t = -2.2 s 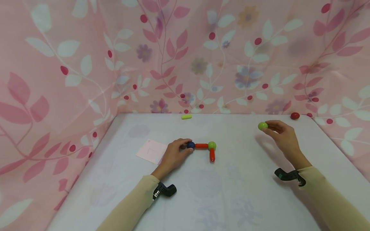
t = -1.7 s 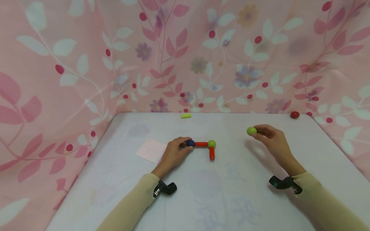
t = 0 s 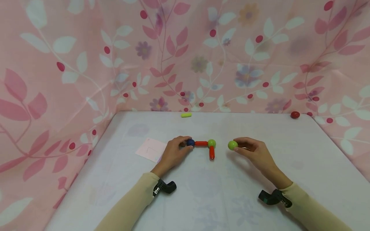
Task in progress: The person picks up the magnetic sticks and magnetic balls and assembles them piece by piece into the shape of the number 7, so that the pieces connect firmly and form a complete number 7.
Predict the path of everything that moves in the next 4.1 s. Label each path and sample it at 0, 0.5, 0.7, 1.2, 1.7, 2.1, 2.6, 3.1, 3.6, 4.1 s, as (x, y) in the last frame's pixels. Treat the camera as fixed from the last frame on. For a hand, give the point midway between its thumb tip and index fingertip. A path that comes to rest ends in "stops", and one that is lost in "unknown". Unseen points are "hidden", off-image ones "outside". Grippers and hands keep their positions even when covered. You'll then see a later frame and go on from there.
green magnetic ball: (232, 145) (230, 147) (228, 148) (221, 156) (218, 159) (216, 162) (214, 163) (213, 164) stops
right hand: (233, 146) (231, 147) (229, 149) (222, 157) (219, 160) (216, 163) (215, 164) (215, 164) (215, 163) (212, 165)

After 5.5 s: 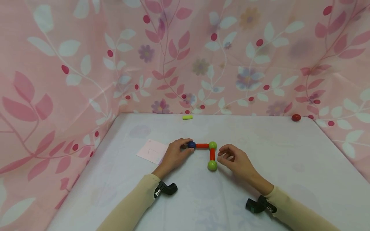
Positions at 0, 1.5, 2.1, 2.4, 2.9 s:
right hand: (218, 157) (207, 125) (196, 116) (191, 114) unknown

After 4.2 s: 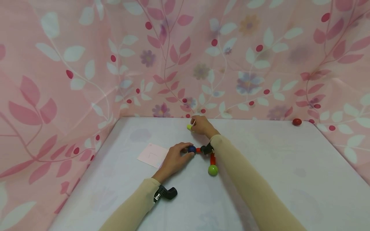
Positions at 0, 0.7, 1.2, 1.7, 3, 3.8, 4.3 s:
yellow-green magnetic stick: (190, 126) (194, 125) (196, 128) (198, 133) (207, 147) (211, 156) (211, 167)
right hand: (191, 127) (194, 124) (195, 127) (197, 132) (208, 147) (212, 156) (212, 167)

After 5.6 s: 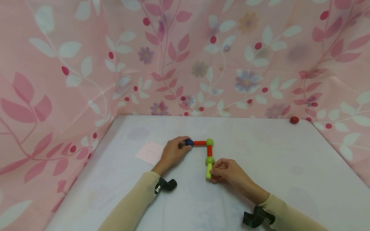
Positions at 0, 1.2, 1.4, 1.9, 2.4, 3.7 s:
right hand: (210, 171) (210, 172) (212, 169) (221, 160) (227, 153) (261, 127)

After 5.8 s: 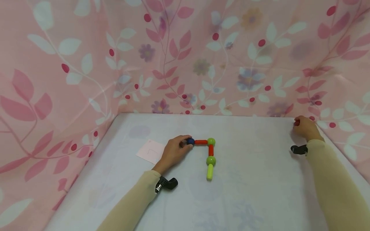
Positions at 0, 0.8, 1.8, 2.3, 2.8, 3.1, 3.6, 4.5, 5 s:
red magnetic ball: hidden (292, 124) (277, 117) (270, 118) (263, 122) (259, 126) (248, 138) (235, 148) (231, 155)

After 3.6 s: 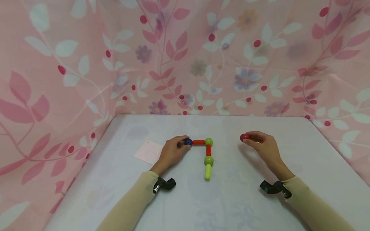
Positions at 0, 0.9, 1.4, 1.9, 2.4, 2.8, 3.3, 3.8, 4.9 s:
red magnetic ball: (244, 138) (231, 148) (227, 155) (223, 164) (217, 173) (213, 181) (209, 186) stops
right hand: (244, 137) (230, 148) (226, 155) (222, 165) (216, 175) (212, 181) (208, 187) stops

